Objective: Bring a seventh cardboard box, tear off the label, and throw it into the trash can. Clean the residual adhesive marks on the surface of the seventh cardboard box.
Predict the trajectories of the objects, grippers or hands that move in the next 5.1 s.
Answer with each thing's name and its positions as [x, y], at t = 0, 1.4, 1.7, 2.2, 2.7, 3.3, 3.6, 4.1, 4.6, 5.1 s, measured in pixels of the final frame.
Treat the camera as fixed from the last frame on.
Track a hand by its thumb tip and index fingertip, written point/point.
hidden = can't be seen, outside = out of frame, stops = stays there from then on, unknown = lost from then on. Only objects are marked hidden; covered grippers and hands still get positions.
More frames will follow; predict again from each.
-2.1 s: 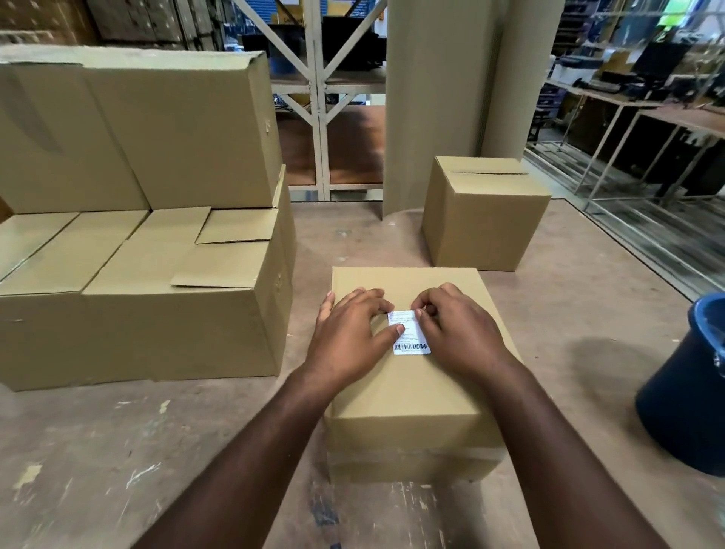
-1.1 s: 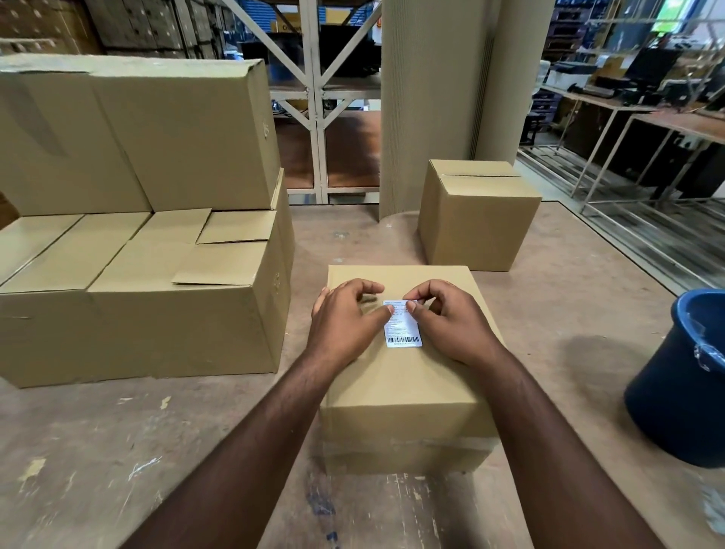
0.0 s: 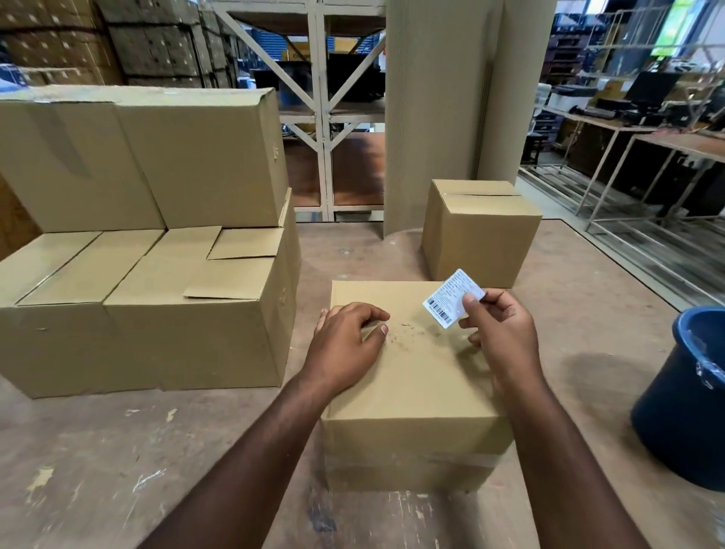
left hand: [382, 322]/[390, 315] outside [692, 360]/[707, 351] [376, 341]/[366, 314] [356, 342]/[353, 316] stops
right hand: [469, 297]/[470, 299] outside outside/[720, 371] [411, 391]/[398, 344] [389, 333]/[390, 308] [391, 352]/[394, 344] [382, 357]/[395, 351] [397, 316]/[394, 318] [398, 331]/[392, 335] [388, 360]/[381, 343]

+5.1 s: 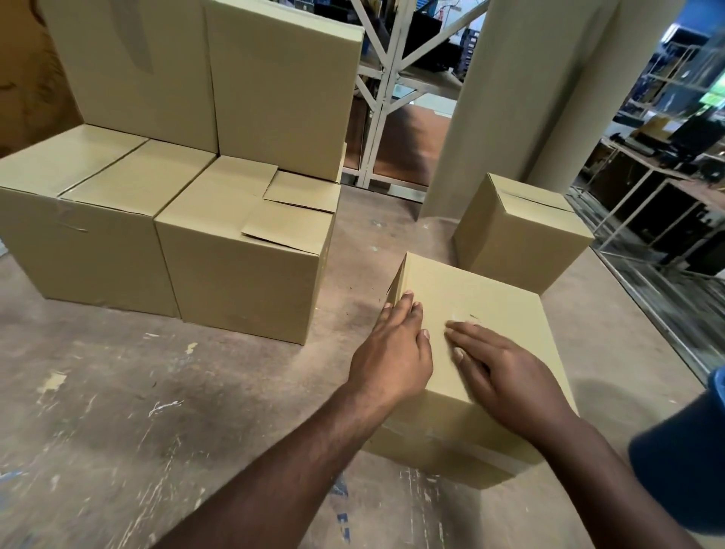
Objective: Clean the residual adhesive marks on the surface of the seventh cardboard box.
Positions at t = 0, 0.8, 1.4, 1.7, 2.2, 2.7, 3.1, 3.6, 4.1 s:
left hand: [425, 328]/[419, 298] [420, 329]/[421, 300] [413, 330]/[416, 299] [417, 329]/[421, 299] [419, 330]/[422, 300] [420, 329]/[424, 298] [420, 329]/[419, 297] [418, 330]/[420, 300] [399, 331]/[413, 304]
right hand: [456, 352]/[445, 332] [478, 336]/[474, 306] [469, 367]/[446, 334] [500, 330]/[490, 314] [472, 313]/[471, 316] [484, 311]/[484, 328] [471, 338]/[480, 307] [478, 339]/[494, 309] [481, 331]/[472, 310]

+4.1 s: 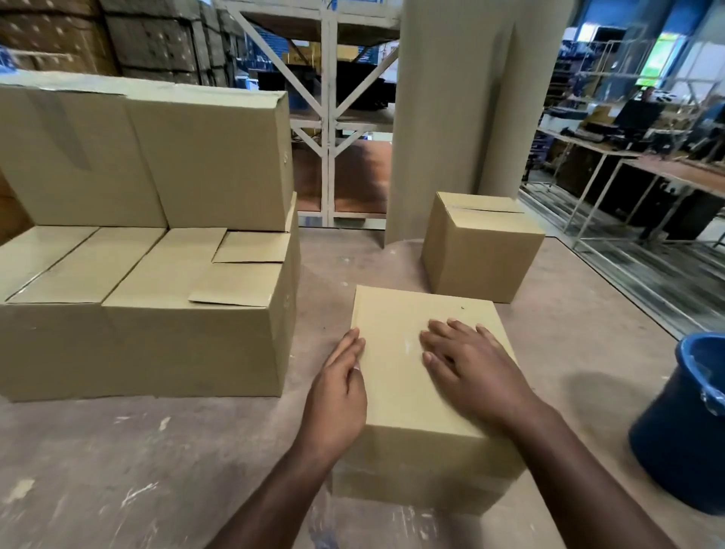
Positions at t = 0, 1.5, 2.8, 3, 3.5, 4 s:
right hand: [428, 351]/[421, 330] [413, 346]/[405, 349] [402, 384]/[412, 364] [398, 335]/[402, 318] [418, 351]/[424, 320] [431, 362]/[442, 329]

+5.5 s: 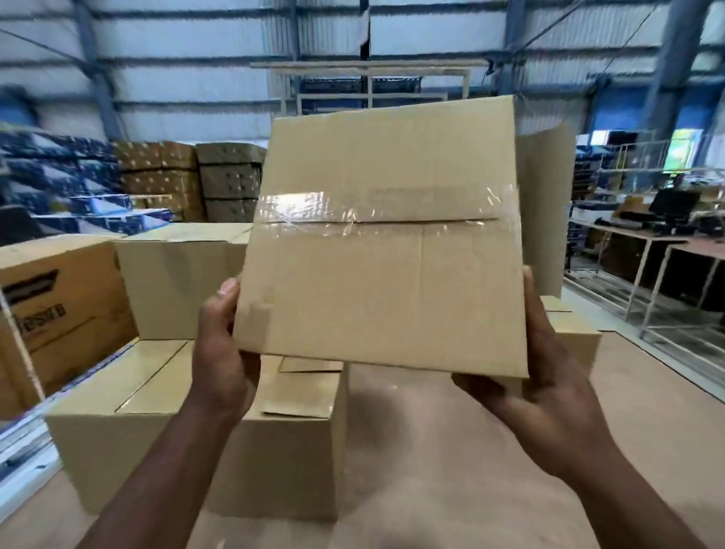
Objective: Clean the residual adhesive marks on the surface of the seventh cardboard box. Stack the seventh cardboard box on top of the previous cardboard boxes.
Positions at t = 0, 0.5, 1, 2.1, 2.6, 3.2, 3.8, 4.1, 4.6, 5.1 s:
taped cardboard box: [385, 238] [127, 298] [93, 332] [108, 331] [102, 334] [234, 344] stops
taped cardboard box: [563, 337] [563, 337] [563, 337] [563, 337] [563, 337] [563, 337] [563, 337] [563, 337] [529, 362] [502, 468]
left hand: [243, 276]/[276, 283] [16, 287]/[40, 289] outside/[23, 289] [16, 378]/[49, 379] [27, 390]/[50, 392] [262, 526]/[271, 510] [518, 440]/[525, 433] [516, 342]/[514, 341] [513, 331]/[509, 345] [483, 433]/[456, 441]
right hand: [452, 381]/[532, 263] [175, 354]/[230, 261] [145, 359]/[169, 276] [146, 414]/[197, 367] [164, 418]/[197, 375] [338, 527]/[336, 487] [598, 452]/[610, 426] [594, 362]/[606, 354] [594, 345]/[605, 354] [616, 491]/[626, 484]

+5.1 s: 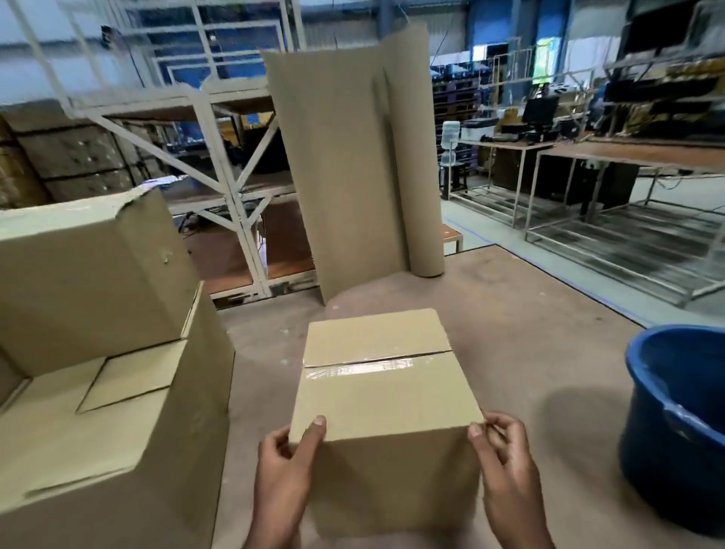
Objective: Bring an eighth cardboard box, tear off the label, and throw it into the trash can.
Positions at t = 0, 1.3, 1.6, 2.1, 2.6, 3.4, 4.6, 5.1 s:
taped cardboard box: [385, 421] [388, 474] [380, 482] [374, 471] [362, 448] [362, 424] [379, 468] [406, 547]
left hand: [326, 420]/[306, 432] [334, 529]/[316, 491] [317, 527]/[301, 504] outside/[310, 544] outside outside/[254, 539] outside/[268, 530] outside/[279, 522]
right hand: [468, 433]/[475, 425] [446, 377]/[460, 347] [429, 379]/[437, 343] [518, 486]/[473, 437] [451, 530]/[446, 457] [466, 497]/[472, 447] [467, 511]/[491, 449] [457, 519]/[464, 431]

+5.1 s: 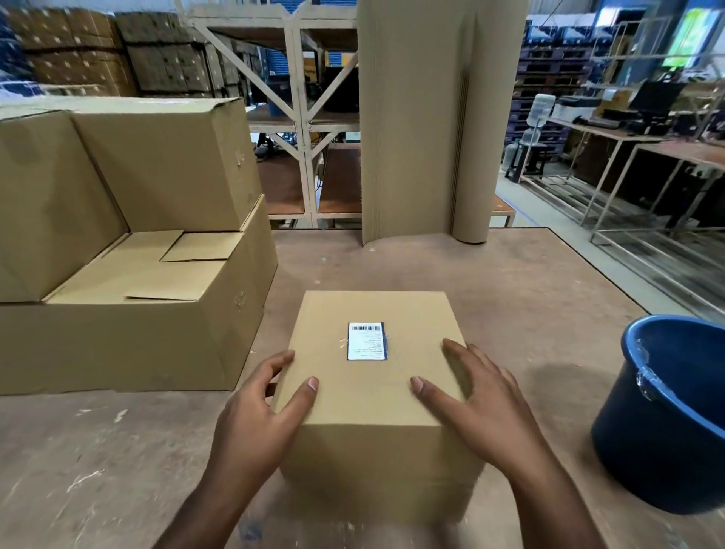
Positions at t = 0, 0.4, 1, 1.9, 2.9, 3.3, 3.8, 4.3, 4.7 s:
left hand: [309, 384]/[290, 348] [354, 341]/[345, 313] [359, 333]/[356, 325] [337, 331]/[351, 320] [352, 331]/[355, 327] [351, 326]/[354, 325] [355, 323]/[361, 324] [358, 322]/[357, 329] [357, 318]/[360, 322]
right hand: [418, 381]/[446, 336] [380, 347]/[390, 310] [386, 325]/[386, 327] [400, 322]/[386, 331] [392, 319]/[385, 326] [388, 331]/[381, 331] [388, 318]/[382, 324] [379, 322]/[382, 329] [378, 329]/[385, 336]

